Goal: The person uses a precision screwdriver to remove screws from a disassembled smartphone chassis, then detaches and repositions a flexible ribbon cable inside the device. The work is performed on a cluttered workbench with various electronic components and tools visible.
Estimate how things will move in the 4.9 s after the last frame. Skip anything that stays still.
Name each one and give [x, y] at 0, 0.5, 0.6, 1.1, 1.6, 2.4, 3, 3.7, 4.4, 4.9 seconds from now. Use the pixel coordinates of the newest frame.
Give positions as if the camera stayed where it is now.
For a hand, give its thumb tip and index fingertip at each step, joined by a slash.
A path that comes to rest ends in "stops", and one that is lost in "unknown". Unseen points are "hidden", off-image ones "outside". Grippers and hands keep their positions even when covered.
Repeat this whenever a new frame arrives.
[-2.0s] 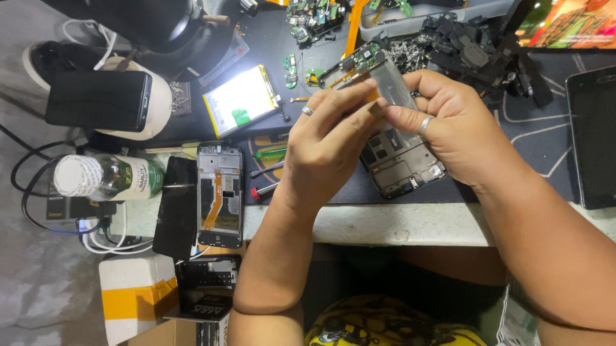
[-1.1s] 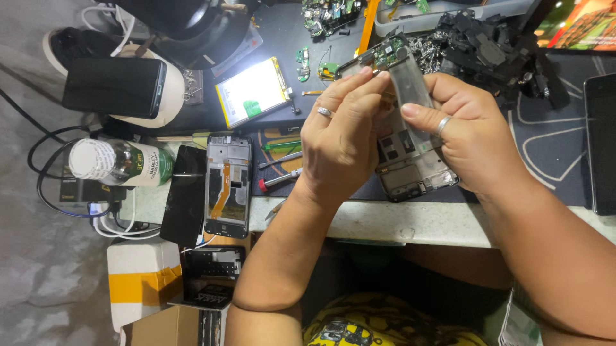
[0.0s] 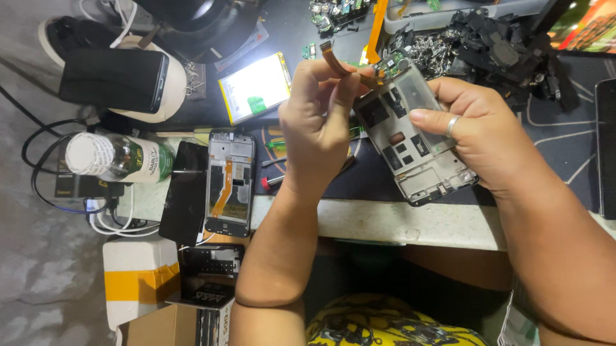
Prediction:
smartphone chassis with green circuit board: [409, 133] [414, 130] [424, 154] [399, 192] stops
orange flexible ribbon cable: [345, 69] [334, 71] [341, 117] [342, 174] [337, 179] [335, 177] [334, 175] [334, 174] [353, 188] [362, 174]
left hand: [351, 80]/[348, 79] [340, 83]/[340, 80] [352, 120]/[351, 115] [350, 185]/[347, 179] [339, 182]/[332, 184] [332, 178]/[325, 177] [331, 177]/[324, 175] [329, 177]/[324, 179] [358, 190]/[348, 185] [345, 209]/[338, 199]
right hand: [413, 115]/[400, 101] [419, 125]/[407, 113] [426, 148]/[410, 132] [410, 187]/[400, 145] [387, 181]/[380, 161] [378, 183]/[374, 171] [366, 190]/[376, 181] [380, 199]/[386, 188] [373, 188]/[366, 174] [382, 187]/[377, 171]

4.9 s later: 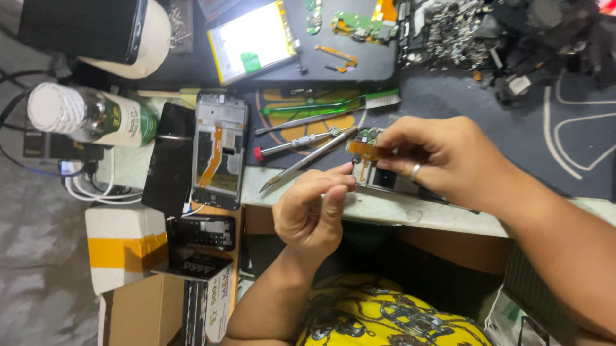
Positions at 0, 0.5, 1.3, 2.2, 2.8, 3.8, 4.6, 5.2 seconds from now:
orange flexible ribbon cable: [366, 150] [374, 150] [401, 153] [401, 153] [382, 161] [394, 144] [385, 145] [378, 148]
silver metal craft knife: [309, 159] [309, 159] [309, 159] [309, 159] [309, 159] [306, 160] [215, 218] [310, 231]
left hand: [344, 189]/[338, 178] [378, 188]/[370, 186] [367, 210]/[360, 206] [366, 208]/[356, 211] [366, 205]/[356, 208] [278, 181]/[281, 161] [256, 200]/[249, 181] [349, 206]/[330, 197]
right hand: [387, 165]/[382, 147] [393, 168]/[388, 154] [415, 160]/[410, 156] [413, 158]/[412, 155] [404, 167]/[391, 154] [398, 169]/[394, 157] stops

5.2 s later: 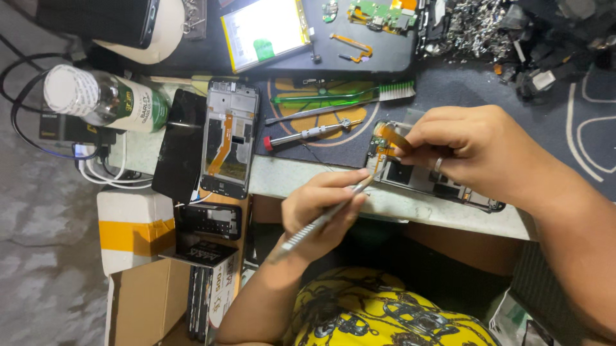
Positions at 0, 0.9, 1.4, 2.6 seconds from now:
orange flexible ribbon cable: [395, 138] [408, 127] [406, 121] [391, 118]
silver metal craft knife: [322, 221] [358, 224] [360, 222] [367, 227]
left hand: [363, 196]/[345, 187] [375, 192]/[370, 186] [378, 190]/[370, 186] [381, 193]/[375, 184]
right hand: [411, 163]/[406, 147] [423, 150]/[407, 143] [421, 148]/[404, 141] [399, 139]/[394, 132]

